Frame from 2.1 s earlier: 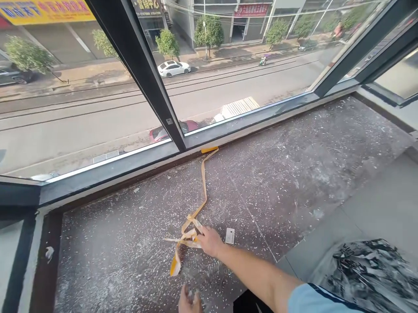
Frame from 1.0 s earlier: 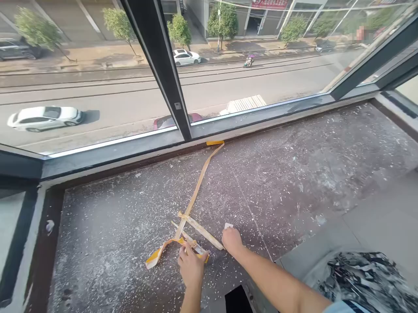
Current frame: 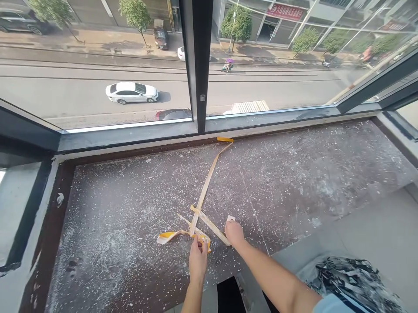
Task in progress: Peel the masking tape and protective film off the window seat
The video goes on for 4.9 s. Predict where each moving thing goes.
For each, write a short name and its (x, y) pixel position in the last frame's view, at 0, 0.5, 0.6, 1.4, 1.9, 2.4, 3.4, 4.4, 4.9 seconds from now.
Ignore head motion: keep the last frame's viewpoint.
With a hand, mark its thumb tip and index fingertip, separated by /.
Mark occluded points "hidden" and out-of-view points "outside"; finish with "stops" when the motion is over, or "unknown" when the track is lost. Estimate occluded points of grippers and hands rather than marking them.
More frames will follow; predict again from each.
long yellow masking tape strip: (195, 219) (194, 217) (192, 218) (237, 209) (249, 200) (244, 205) (253, 193) (273, 183) (291, 177)
left hand: (204, 241)/(197, 236) (204, 239)/(188, 232) (203, 241)/(184, 232) (240, 215)/(241, 211) (251, 206)/(247, 207) (247, 220)/(243, 218) (256, 215)/(255, 212) (279, 209)/(275, 205) (296, 202)/(291, 199)
right hand: (227, 227)/(227, 228) (233, 226)/(231, 227) (234, 225)/(232, 225) (247, 211)/(245, 212) (254, 179)/(251, 182) (231, 153)/(234, 151) (232, 135)/(232, 136) (254, 121)/(256, 122) (273, 118)/(275, 118)

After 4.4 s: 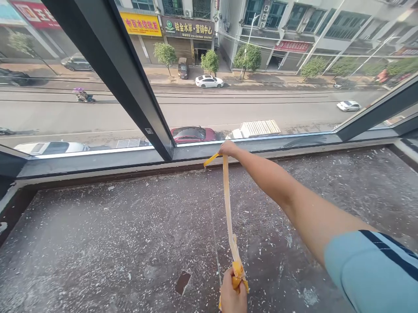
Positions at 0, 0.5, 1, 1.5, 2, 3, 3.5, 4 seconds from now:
long yellow masking tape strip: (232, 239) (255, 233) (275, 230) (283, 224) (306, 223) (320, 144) (355, 140) outside
left hand: (239, 279)/(237, 270) (262, 274)/(258, 264) (279, 272)/(276, 263) (290, 265)/(283, 256) (318, 262)/(309, 255) (312, 142)/(305, 144) (343, 139)/(336, 142) (402, 133)/(391, 136)
right hand: (219, 154)/(222, 154) (240, 151)/(243, 152) (257, 148)/(259, 147) (275, 145)/(276, 145) (295, 144)/(294, 143) (338, 134)/(334, 136) (379, 132)/(375, 133) outside

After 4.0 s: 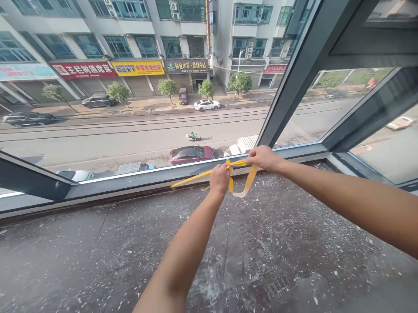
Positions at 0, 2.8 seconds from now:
long yellow masking tape strip: (232, 171) outside
right hand: (246, 163)/(251, 165) (394, 143)/(382, 148)

